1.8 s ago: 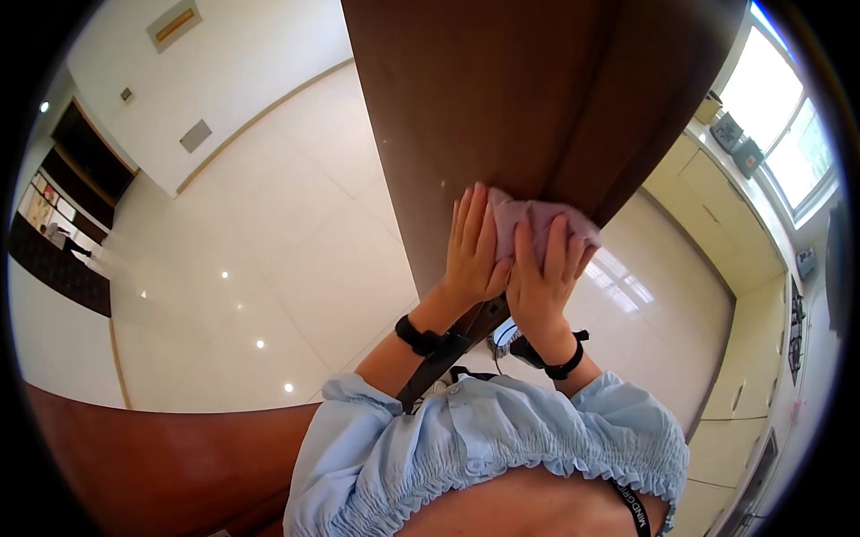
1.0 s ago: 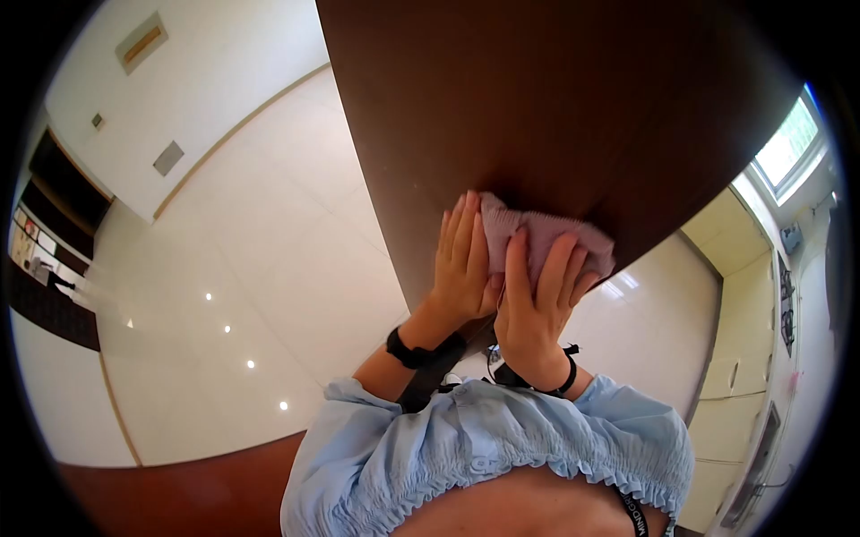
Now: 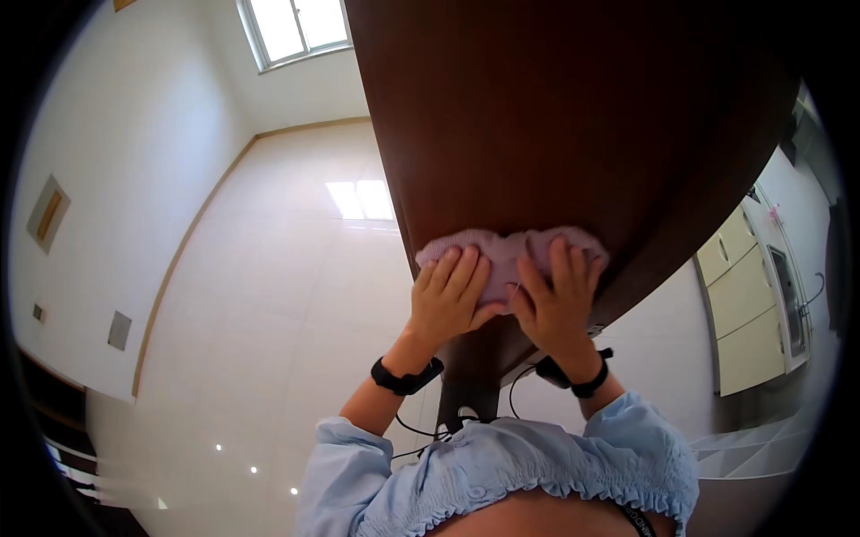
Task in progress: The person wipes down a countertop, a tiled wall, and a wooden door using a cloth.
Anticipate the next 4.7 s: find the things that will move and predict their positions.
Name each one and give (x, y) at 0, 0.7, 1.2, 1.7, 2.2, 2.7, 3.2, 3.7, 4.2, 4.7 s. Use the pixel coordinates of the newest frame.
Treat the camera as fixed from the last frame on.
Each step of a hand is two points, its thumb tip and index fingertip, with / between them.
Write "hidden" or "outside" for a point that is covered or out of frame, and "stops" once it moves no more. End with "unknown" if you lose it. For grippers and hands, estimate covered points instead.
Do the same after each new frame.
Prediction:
pinkish-purple cleaning cloth: (508, 263) (537, 191) (552, 230) (542, 161) (516, 318) (643, 230) (581, 328) (579, 334) (499, 329) (585, 331)
left hand: (502, 300)/(483, 258) (508, 241)/(512, 188) (507, 254)/(538, 233) (505, 128)/(542, 68) (483, 333)/(504, 318) (613, 263)/(630, 222) (553, 346)/(573, 333) (552, 349)/(571, 338) (479, 343)/(492, 333) (561, 341)/(579, 329)
right hand: (512, 285)/(512, 253) (531, 234)/(543, 183) (539, 267)/(557, 215) (572, 125)/(609, 32) (508, 330)/(521, 312) (636, 257)/(657, 226) (567, 332)/(590, 329) (570, 339)/(581, 332) (502, 342)/(503, 330) (555, 350)/(553, 340)

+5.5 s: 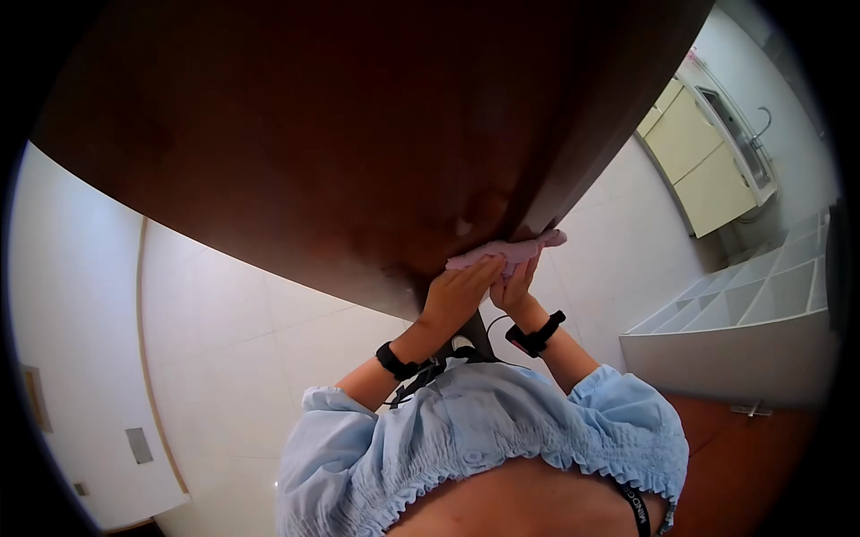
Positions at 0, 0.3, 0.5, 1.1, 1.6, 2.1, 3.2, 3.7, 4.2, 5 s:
pinkish-purple cleaning cloth: (507, 254) (533, 199) (545, 191) (503, 267) (494, 278) (402, 312) (278, 244) (330, 274) (486, 306) (678, 535)
left hand: (481, 281)/(496, 261) (510, 253)/(525, 218) (523, 248)/(542, 210) (468, 286)/(484, 269) (461, 284)/(478, 262) (359, 314)/(359, 310) (296, 280)/(210, 252) (341, 291)/(294, 272) (504, 335)/(476, 304) (689, 514)/(702, 508)
right hand: (498, 270)/(523, 249) (530, 241)/(569, 203) (543, 236)/(584, 192) (518, 280)/(534, 254) (522, 268)/(531, 258) (449, 284)/(453, 285) (273, 294)/(280, 224) (329, 298)/(327, 257) (491, 327)/(514, 315) outside

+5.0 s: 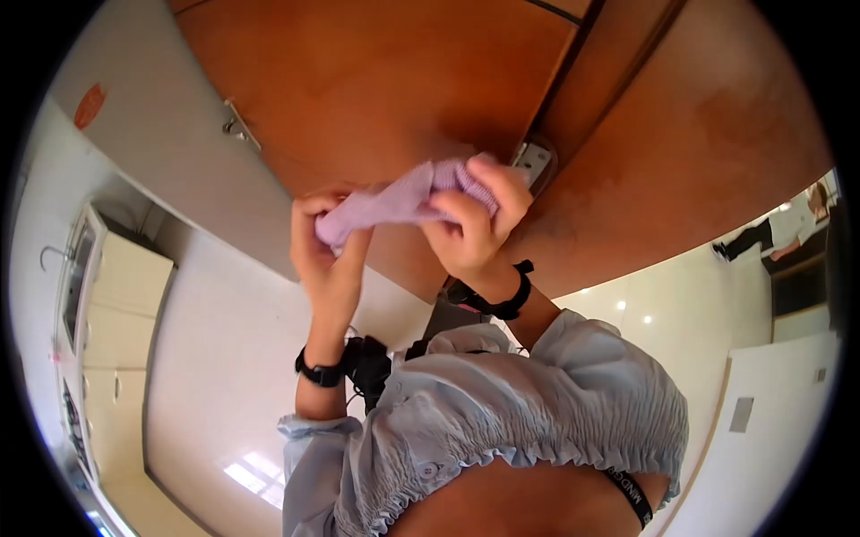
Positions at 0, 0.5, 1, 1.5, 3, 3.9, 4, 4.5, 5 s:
pinkish-purple cleaning cloth: (407, 200) (426, 78) (430, 152) (458, 130) (205, 75) (373, 201) (347, 185) (256, 136) (269, 144)
left hand: (361, 219)/(335, 202) (427, 146)/(402, 91) (429, 204)/(430, 151) (459, 203)/(460, 140) (197, 95)/(209, 78) (359, 233)/(365, 213) (340, 217)/(342, 191) (273, 165)/(280, 152) (284, 167)/(287, 157)
right hand: (418, 198)/(425, 195) (431, 101)/(441, 72) (435, 157)/(452, 147) (457, 149)/(476, 128) (206, 88)/(200, 67) (375, 222)/(377, 204) (349, 206)/(346, 185) (237, 143)/(231, 130) (253, 150)/(250, 135)

